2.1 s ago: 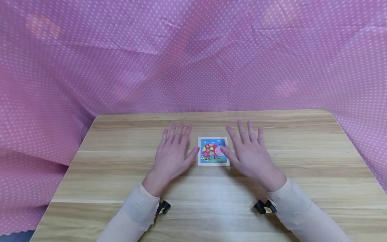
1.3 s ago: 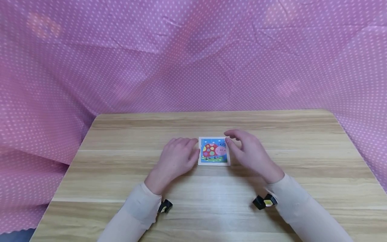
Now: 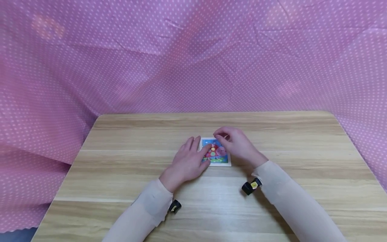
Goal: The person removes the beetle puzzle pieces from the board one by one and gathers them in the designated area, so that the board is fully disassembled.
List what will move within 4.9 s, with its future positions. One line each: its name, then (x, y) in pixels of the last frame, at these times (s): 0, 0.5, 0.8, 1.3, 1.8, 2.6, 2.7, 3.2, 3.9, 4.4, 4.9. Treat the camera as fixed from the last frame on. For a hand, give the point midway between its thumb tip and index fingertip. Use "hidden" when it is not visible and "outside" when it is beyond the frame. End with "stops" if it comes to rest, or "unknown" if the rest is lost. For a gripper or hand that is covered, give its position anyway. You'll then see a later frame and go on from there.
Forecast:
right hand: (212, 136) (210, 136) (210, 137) (206, 139) stops

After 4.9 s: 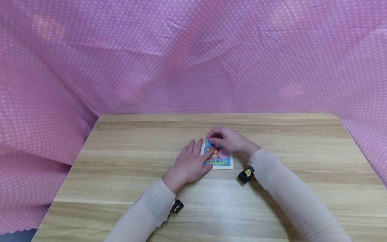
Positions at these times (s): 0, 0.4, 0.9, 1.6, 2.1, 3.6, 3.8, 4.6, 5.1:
blue puzzle piece with yellow tab: (209, 143) (215, 140) (225, 138) (235, 135) (239, 133) stops
right hand: (205, 140) (212, 136) (222, 134) (231, 130) (235, 128) (234, 128) (235, 126) (233, 128) (224, 132)

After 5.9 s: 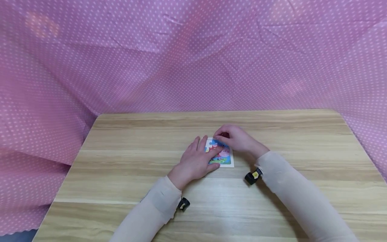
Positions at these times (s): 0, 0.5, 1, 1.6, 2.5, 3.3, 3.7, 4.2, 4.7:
blue puzzle piece with red edge: (215, 143) (215, 143) (215, 143) (214, 143) (214, 142) (213, 141) (216, 139) (222, 137) (228, 135)
right hand: (212, 138) (210, 141) (210, 142) (210, 141) (210, 139) (210, 137) (212, 135) (219, 133) (225, 131)

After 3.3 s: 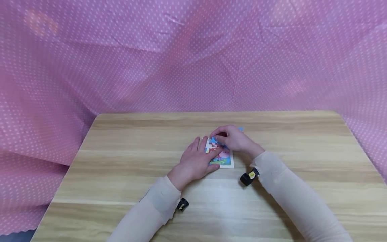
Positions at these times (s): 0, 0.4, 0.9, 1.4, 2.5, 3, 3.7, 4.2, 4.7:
blue puzzle piece with red edge: (213, 141) (217, 140) (222, 138) (228, 135) (243, 131) (249, 132) (248, 131) stops
right hand: (210, 137) (212, 135) (219, 133) (225, 132) (241, 128) (247, 128) stops

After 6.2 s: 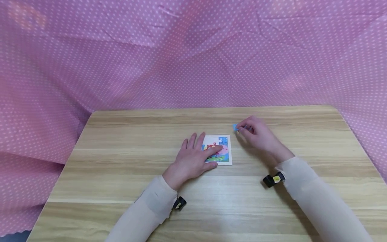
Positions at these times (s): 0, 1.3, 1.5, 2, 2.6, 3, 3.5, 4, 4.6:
blue corner puzzle piece with antennae: (223, 141) (223, 141) (223, 141) (223, 141) (223, 139) (223, 140) (223, 140) (224, 138) (231, 137)
right hand: (235, 130) (218, 142) (218, 142) (218, 143) (219, 139) (218, 139) (218, 139) (219, 137) (226, 136)

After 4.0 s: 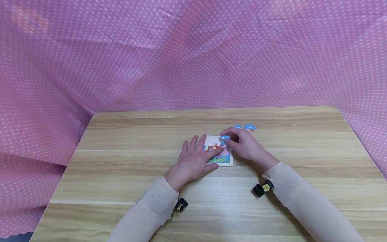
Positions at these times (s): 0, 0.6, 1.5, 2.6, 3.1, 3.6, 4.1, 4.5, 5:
blue corner puzzle piece with antennae: (225, 139) (232, 138) (247, 134) (261, 130) (261, 128) stops
right hand: (220, 138) (227, 137) (241, 132) (257, 128) (257, 126) (257, 125) (257, 125) (257, 125) (261, 123)

